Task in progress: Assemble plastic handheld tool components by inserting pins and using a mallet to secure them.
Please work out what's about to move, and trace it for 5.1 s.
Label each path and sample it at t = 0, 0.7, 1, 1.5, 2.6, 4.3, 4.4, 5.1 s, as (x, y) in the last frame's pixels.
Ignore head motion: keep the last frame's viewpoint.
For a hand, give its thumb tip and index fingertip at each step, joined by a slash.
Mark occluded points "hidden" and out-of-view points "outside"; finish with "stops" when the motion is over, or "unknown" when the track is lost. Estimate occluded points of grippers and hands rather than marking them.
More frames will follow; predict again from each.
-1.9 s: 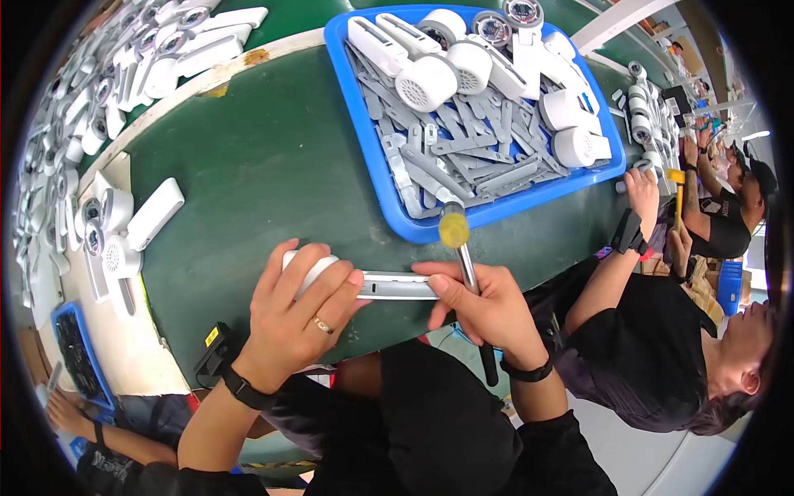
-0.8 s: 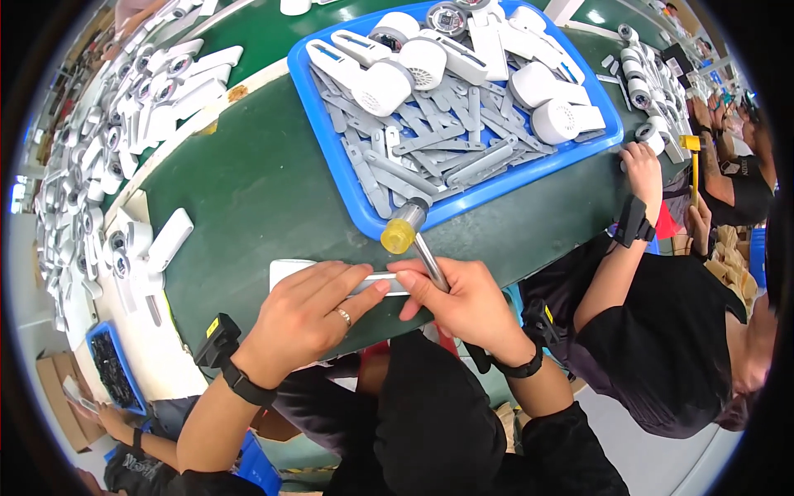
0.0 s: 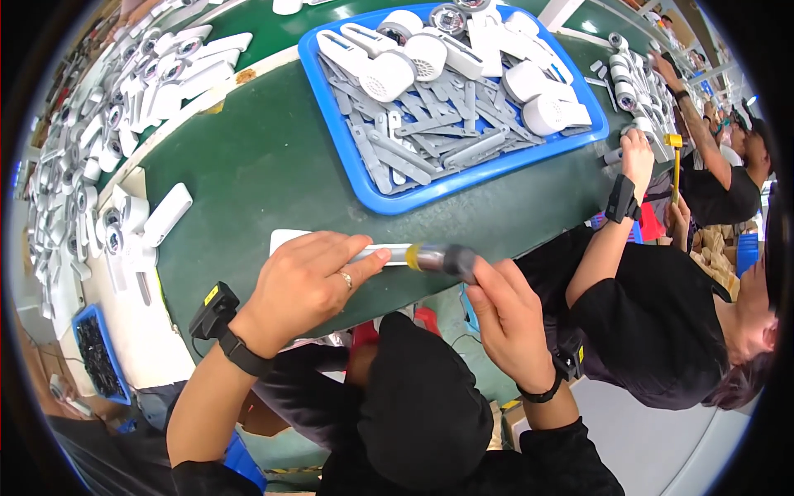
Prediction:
mallet with yellow and black head: (465, 273) (485, 270) (445, 255) (470, 222) (307, 243) (446, 194) (446, 192) (436, 206)
white handheld fan: (341, 252) (352, 249) (345, 246) (311, 232) (298, 227) (290, 218) (293, 213) (223, 103)
gray plastic cover strip: (382, 254) (391, 252) (383, 248) (321, 272) (299, 249) (295, 241) (290, 247) (222, 146)
left hand: (364, 269)/(379, 255) (371, 266)/(385, 254) (365, 267)/(381, 251) (314, 277)/(324, 267) (293, 275)/(278, 262) (298, 285)/(276, 263) (295, 276)/(257, 242) (195, 118)/(235, 127)
right hand: (474, 284)/(467, 257) (477, 286)/(473, 252) (460, 283)/(458, 250) (474, 250)/(458, 235) (348, 254)/(327, 232) (459, 206)/(432, 202) (459, 207)/(431, 203) (449, 219)/(422, 214)

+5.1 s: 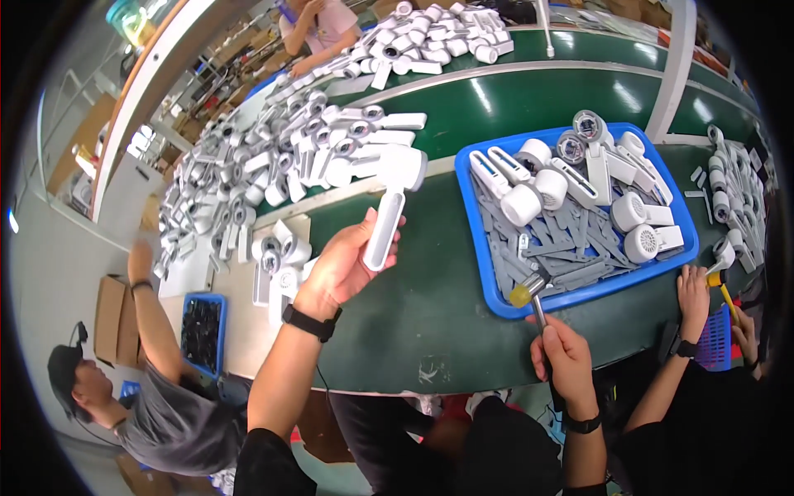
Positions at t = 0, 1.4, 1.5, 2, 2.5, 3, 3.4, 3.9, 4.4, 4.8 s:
mallet with yellow and black head: (538, 315) (544, 304) (548, 308) (494, 327) (498, 323) (583, 311) (575, 316) (579, 315) (558, 332) (567, 324)
white handheld fan: (392, 201) (415, 128) stops
white handheld fan: (505, 190) (506, 153) (455, 165) (417, 303) (442, 342) (407, 329) stops
gray plastic cover strip: (385, 231) hidden hidden (409, 142) stops
gray plastic cover strip: hidden hidden hidden hidden hidden hidden hidden (510, 206) (495, 334) (511, 325)
left hand: (369, 206)/(398, 221) (484, 167)/(484, 151) (457, 174)/(452, 162) (410, 315)/(401, 296) (419, 356)/(413, 322) (416, 317)/(418, 270) (509, 216)/(521, 210) (492, 208)/(493, 205) (467, 338)/(474, 321) (419, 347)/(409, 305)
right hand: (545, 327)/(527, 320) (549, 320)/(532, 311) (545, 324)/(532, 311) (463, 353)/(464, 322) (480, 338)/(464, 335) (558, 322)/(542, 313) (553, 325)/(540, 316) (556, 325)/(542, 315) (521, 346)/(512, 326) (535, 335)/(527, 323)

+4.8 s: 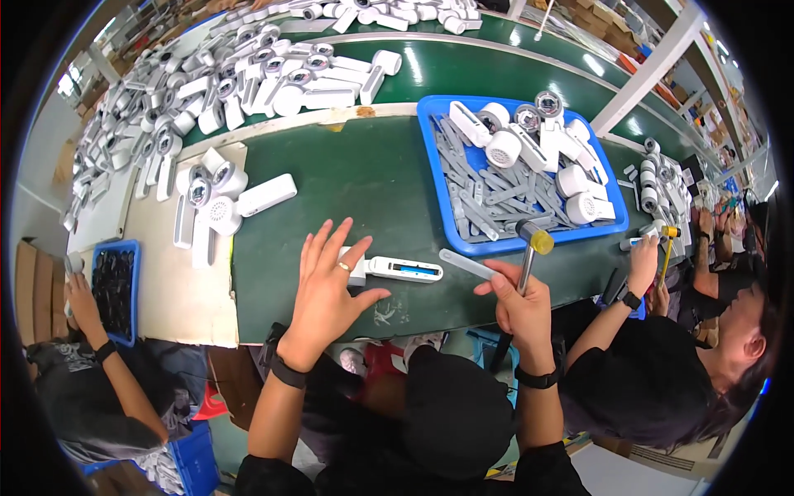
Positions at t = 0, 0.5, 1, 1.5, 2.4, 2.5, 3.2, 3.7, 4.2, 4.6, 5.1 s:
mallet with yellow and black head: (526, 265) (532, 259) (524, 260) (473, 266) (476, 266) (475, 262) (467, 256) (466, 253) (465, 259) (485, 285) (470, 287)
gray plastic cover strip: (470, 265) (484, 260) (464, 265) (417, 272) (418, 274) (416, 275) (417, 278) (416, 273) (424, 276) stops
left hand: (373, 288)/(369, 239) (377, 267)/(342, 243) (385, 277)/(370, 240) (388, 281)/(384, 261) (389, 285)/(387, 262) (388, 284)/(386, 263) (388, 284)/(386, 264) (390, 284)/(391, 259) (414, 288)/(422, 276) stops
right hand: (496, 275)/(485, 264) (503, 264)/(490, 261) (490, 267)/(477, 260) (446, 270)/(438, 264) (447, 274)/(439, 269) (446, 274)/(438, 268) (445, 269)/(435, 274) (443, 264)/(432, 269) (445, 268)/(436, 267) (491, 297)/(479, 289) (480, 302)/(480, 281)

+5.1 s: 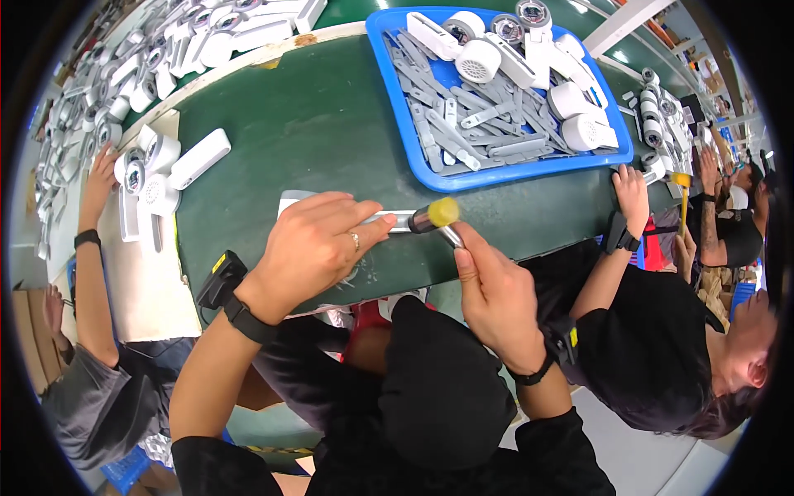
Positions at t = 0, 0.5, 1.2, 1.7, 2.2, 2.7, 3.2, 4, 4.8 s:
mallet with yellow and black head: (450, 233) (450, 226) (489, 188) (374, 194) (361, 198) (371, 200) (415, 201) (481, 214) (491, 226)
white handheld fan: (350, 217) (352, 215) (345, 195) (345, 190) (339, 187) (339, 192) (353, 198) (364, 222) (364, 222)
gray plastic cover strip: (391, 221) (395, 219) (334, 228) (331, 213) (328, 214) (325, 214) hidden hidden hidden
left hand: (379, 235)/(387, 222) (378, 236)/(388, 217) (342, 258)/(328, 221) (331, 241)/(323, 225) (331, 236)/(323, 222) (330, 236)/(322, 225) (374, 238)/(354, 233) (413, 81)/(398, 55) (385, 53)/(399, 44)
right hand: (464, 253)/(464, 225) (460, 245)/(457, 210) (497, 197)/(469, 183) (393, 216)/(386, 191) (392, 217)/(384, 194) (387, 226)/(385, 197) (396, 235)/(399, 223) (466, 221)/(454, 216) (473, 226)/(464, 221)

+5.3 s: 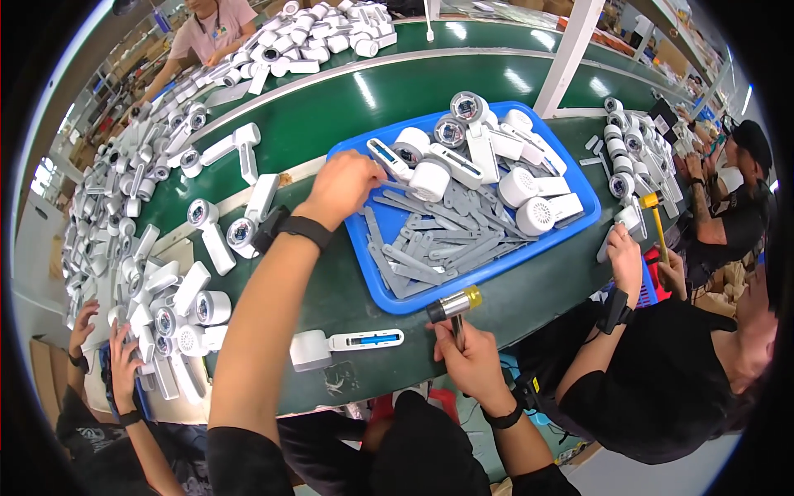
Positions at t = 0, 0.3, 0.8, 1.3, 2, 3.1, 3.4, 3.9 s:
mallet with yellow and black head: (457, 326) (484, 310) (439, 313) (437, 303) (422, 307) (422, 306) (447, 308) (431, 341)
white handheld fan: (342, 343) (342, 343) (340, 344) (337, 344) (328, 343) (332, 343) (328, 348) (323, 354)
gray plastic cover strip: (395, 185) (400, 258) (377, 337) (384, 329) (374, 334) (378, 332) stops
left hand: (369, 183)/(379, 179) (368, 250)/(378, 237) (355, 344)/(356, 312) (347, 347)/(334, 329) (353, 348)/(342, 331) (366, 349)/(371, 338) stops
right hand: (439, 331)/(431, 328) (456, 319)/(444, 311) (404, 336)/(402, 326) (409, 322)/(405, 315) (401, 331)/(397, 323) (396, 326)/(389, 321) (444, 328)/(432, 321) (449, 358)/(444, 341)

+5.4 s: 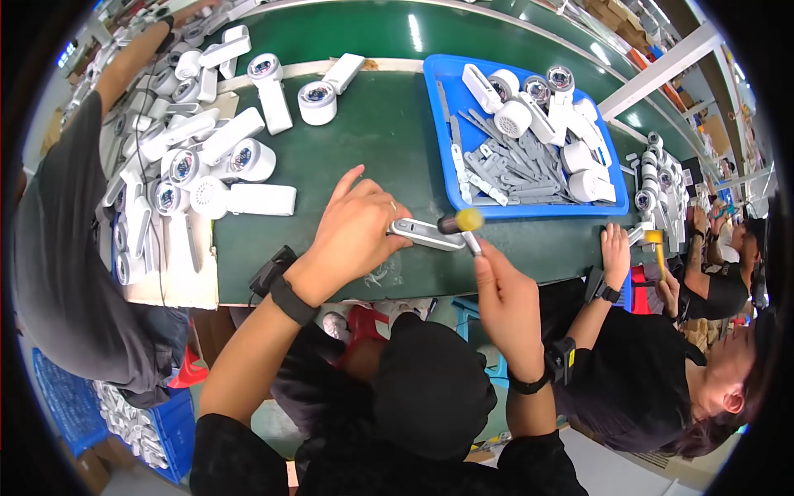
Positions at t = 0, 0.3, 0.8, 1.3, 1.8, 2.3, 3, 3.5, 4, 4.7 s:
mallet with yellow and black head: (471, 241) (506, 211) (496, 217) (493, 228) (492, 216) (490, 205) (496, 216) (525, 220) (500, 221) (467, 235)
white handheld fan: (403, 228) (391, 214) (315, 27) (303, 38) (265, 39) stops
white handheld fan: (328, 91) (328, 91) (328, 91) (328, 91) (326, 87) (270, 113) (277, 114) stops
white handheld fan: (499, 105) (499, 105) (499, 105) (499, 105) (499, 105) (499, 105) (491, 102) (434, 121) (409, 223) (392, 235)
gray plastic cover strip: (431, 232) (415, 199) hidden hidden hidden hidden hidden hidden hidden hidden
left hand: (400, 240)/(401, 223) (391, 223)/(380, 201) (324, 37)/(299, 41) (307, 36)/(285, 38) (331, 109)/(327, 92) (261, 142)/(268, 112) (479, 103)/(485, 102) (443, 137)/(439, 140) (411, 266)/(400, 234) (384, 254)/(387, 227)
right hand: (482, 257)/(478, 237) (514, 217)/(488, 211) (509, 225)/(481, 222) (503, 234)/(476, 231) unknown

